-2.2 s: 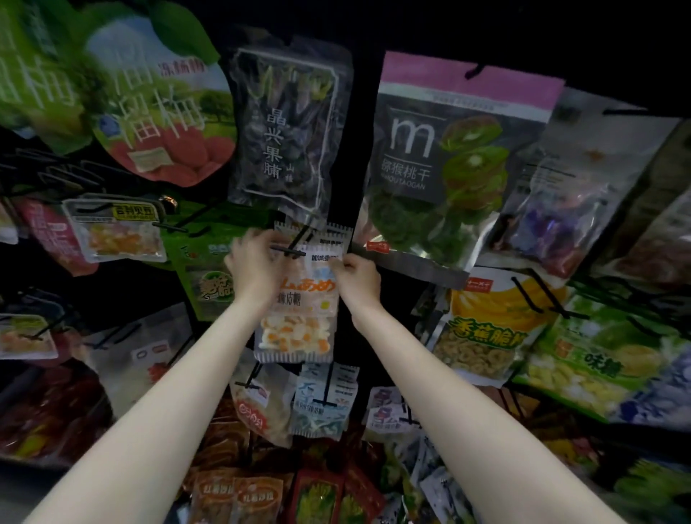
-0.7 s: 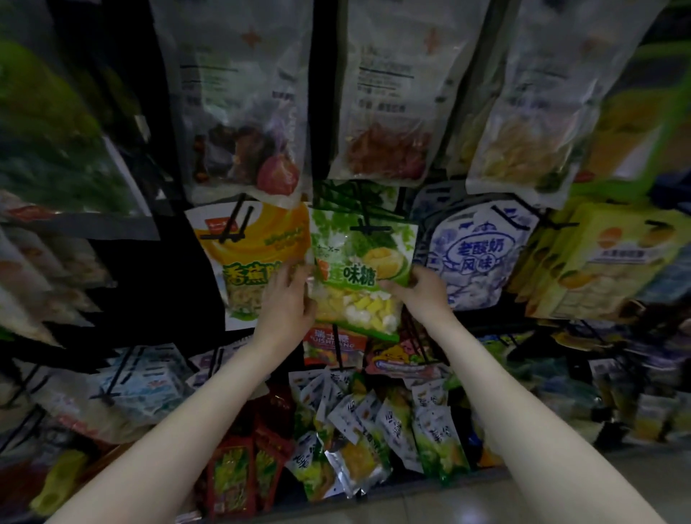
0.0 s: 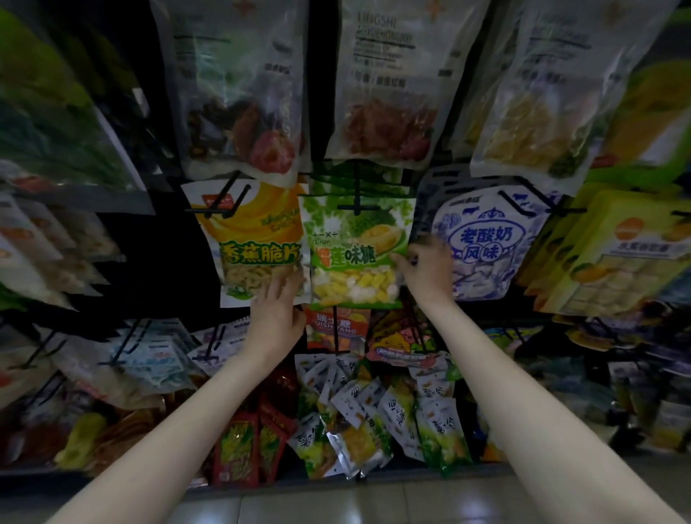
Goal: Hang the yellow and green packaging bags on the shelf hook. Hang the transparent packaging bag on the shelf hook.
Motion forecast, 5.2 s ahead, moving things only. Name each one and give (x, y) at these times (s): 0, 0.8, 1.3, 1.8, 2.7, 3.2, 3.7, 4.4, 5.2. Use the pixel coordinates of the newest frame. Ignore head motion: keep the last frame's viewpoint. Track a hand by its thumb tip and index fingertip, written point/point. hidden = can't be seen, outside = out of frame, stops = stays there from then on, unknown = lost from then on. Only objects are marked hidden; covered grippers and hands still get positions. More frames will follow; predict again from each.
left hand: (296, 306)/(299, 272) (224, 374)/(223, 339) (140, 407)/(137, 369) outside outside outside outside outside outside
right hand: (391, 251)/(402, 264) (314, 349)/(321, 338) (198, 364)/(198, 330) outside outside outside outside outside outside

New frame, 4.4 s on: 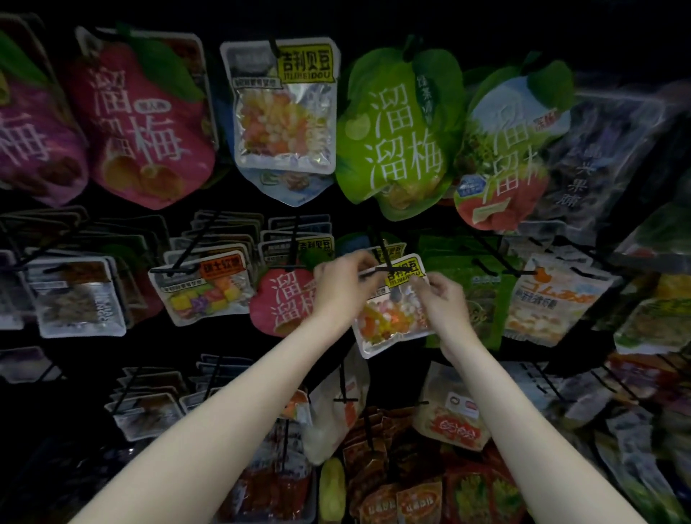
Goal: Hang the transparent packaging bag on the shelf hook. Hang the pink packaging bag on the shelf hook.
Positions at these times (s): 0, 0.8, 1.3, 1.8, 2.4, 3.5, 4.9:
clear jelly bean pack with yellow label: (391, 306) (390, 304) (365, 317) (386, 298) (378, 291) (369, 286) (369, 286)
pink plum-shaped snack bag: (287, 297) (287, 297) (287, 297) (287, 297) (306, 294) (127, 295) (150, 154)
left hand: (385, 269)/(382, 268) (376, 270)/(376, 266) (352, 286)/(356, 286) (358, 275)/(360, 262) (291, 301)/(299, 289) (95, 230)/(92, 230) (99, 36)/(108, 25)
right hand: (411, 273)/(410, 294) (407, 275)/(403, 279) (402, 259)/(388, 273) (393, 271)/(392, 266) (401, 246)/(392, 236) (182, 252)/(175, 253) (156, 145)/(162, 37)

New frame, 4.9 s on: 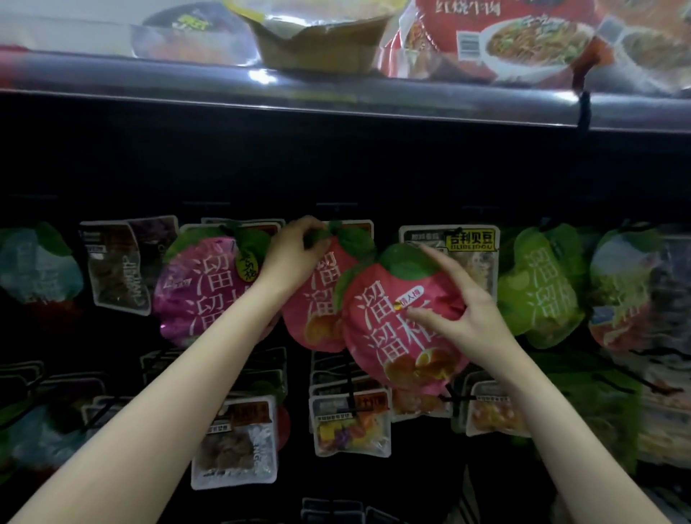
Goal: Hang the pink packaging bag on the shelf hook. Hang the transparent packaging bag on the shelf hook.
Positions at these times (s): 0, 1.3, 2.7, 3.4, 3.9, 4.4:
pink plum-shaped snack bag: (405, 321) (334, 298) (276, 310) stops
clear dried plum pack with brown label: (235, 444) (235, 444) (246, 506) outside outside outside
clear dried plum pack with brown label: (108, 416) (108, 416) (108, 416) (138, 433) (99, 520) (46, 518)
clear marshmallow pack with purple label: hidden hidden (169, 409) (169, 409) (169, 409) (161, 426)
left hand: (327, 233)/(327, 223) (247, 328)/(266, 314) (214, 487)/(222, 490) (49, 518)/(52, 517) outside/(16, 516) outside/(7, 485)
right hand: (405, 313)/(419, 244) (364, 303)/(383, 269) (262, 471)/(261, 471) (138, 435)/(155, 406) (70, 508)/(73, 501) (154, 420)/(168, 392)

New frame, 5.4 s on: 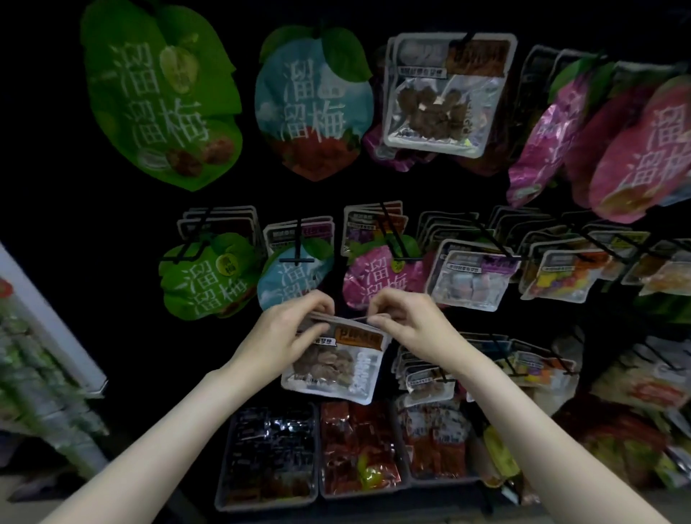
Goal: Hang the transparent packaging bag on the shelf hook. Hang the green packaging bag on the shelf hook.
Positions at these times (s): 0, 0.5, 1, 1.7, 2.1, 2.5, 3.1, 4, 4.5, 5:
clear dried plum pack with brown label: (335, 360) (182, 378) (171, 388) (194, 344) (178, 342) (181, 336) (187, 330) (183, 326) (201, 317) (212, 338)
green plum-shaped snack bag: (211, 278) (207, 277) (218, 296) (173, 126) (175, 112) (146, 105) (158, 113) (162, 101) (173, 101) (173, 101)
left hand: (329, 326)/(336, 315) (174, 338)/(187, 328) (163, 343)/(173, 333) (181, 289)/(188, 280) (169, 289)/(180, 277) (170, 283)/(182, 272) (178, 278)/(189, 269) (177, 275)/(185, 263) (191, 267)/(201, 259) (184, 305)/(188, 289)
right hand: (366, 317)/(368, 317) (232, 270)/(231, 228) (211, 272)/(211, 259) (207, 34)/outside (204, 63)/(157, 3) (180, 17)/outside (174, 30)/outside (199, 73)/(172, 21) (197, 225)/(199, 232) (216, 286)/(222, 290)

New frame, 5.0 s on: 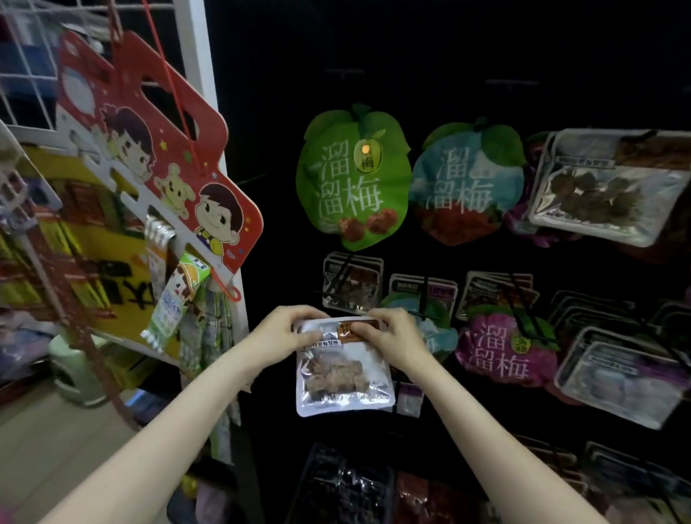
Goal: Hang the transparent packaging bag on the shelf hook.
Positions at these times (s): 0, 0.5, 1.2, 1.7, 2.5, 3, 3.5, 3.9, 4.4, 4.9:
clear dried plum pack with brown label: (343, 367) (339, 352) (344, 352) (332, 327) (337, 309) (329, 295) (329, 295) hidden hidden hidden
clear dried plum pack with brown label: hidden (314, 369) (317, 370) (292, 398) (305, 386) (340, 343) (328, 327) (330, 323) (340, 299) (340, 299)
clear marshmallow pack with purple label: hidden (290, 374) (300, 394) (283, 407) (252, 432) (277, 415) (296, 391) (300, 388) (324, 352) (341, 322)
left hand: (325, 333)/(331, 321) (306, 328)/(310, 313) (309, 339)/(308, 327) (287, 363)/(288, 362) (287, 364)/(292, 355) (289, 357)/(299, 335) (283, 347)/(301, 343) (287, 343)/(306, 345) (297, 315)/(316, 314) (324, 334)/(331, 302)
right hand: (350, 323)/(353, 328) (341, 315)/(339, 314) (346, 317)/(343, 315) (346, 288)/(346, 284) (331, 318)/(332, 307) (351, 315)/(353, 306) (339, 296)/(340, 291) (343, 290)/(343, 285) (337, 328)/(336, 329) (348, 296)/(351, 295)

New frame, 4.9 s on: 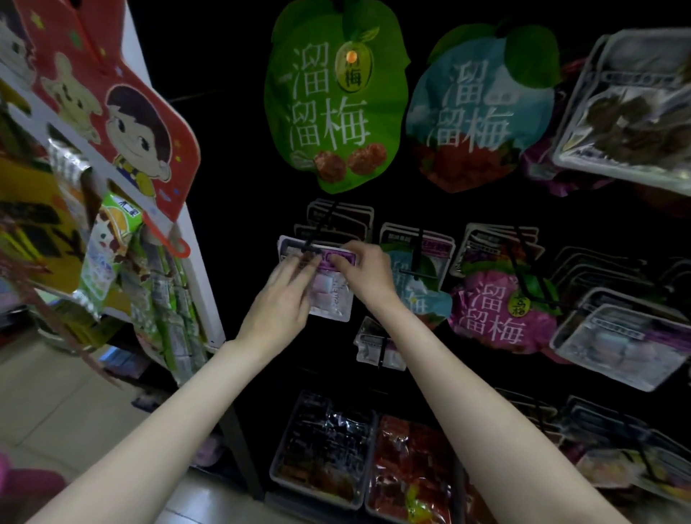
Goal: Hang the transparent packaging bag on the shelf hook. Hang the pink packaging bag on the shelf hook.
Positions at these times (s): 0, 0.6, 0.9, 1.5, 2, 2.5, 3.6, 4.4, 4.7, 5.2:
clear marshmallow pack with purple label: (322, 280) (320, 323) (297, 357) (318, 377) (429, 457) (389, 417) (399, 393) stops
magenta plum-shaped snack bag: (503, 308) (503, 308) (503, 308) (503, 308) (503, 308) (503, 308) (503, 308) (502, 302) (498, 322) (595, 379)
left hand: (303, 293)/(312, 256) (294, 300)/(290, 282) (291, 331)/(293, 334) (316, 337)/(319, 335) (399, 413)/(402, 410) (362, 395)/(371, 367) (368, 349)/(372, 321) (428, 328)/(439, 295) (443, 334)/(457, 298) (543, 287)/(554, 244)
right hand: (331, 251)/(335, 249) (321, 300)/(318, 300) (338, 275)/(333, 263) (362, 326)/(354, 329) (444, 439)/(440, 431) (399, 406)/(389, 397) (431, 347)/(445, 328) (520, 318)/(555, 295) (543, 314)/(535, 307) (642, 338)/(628, 337)

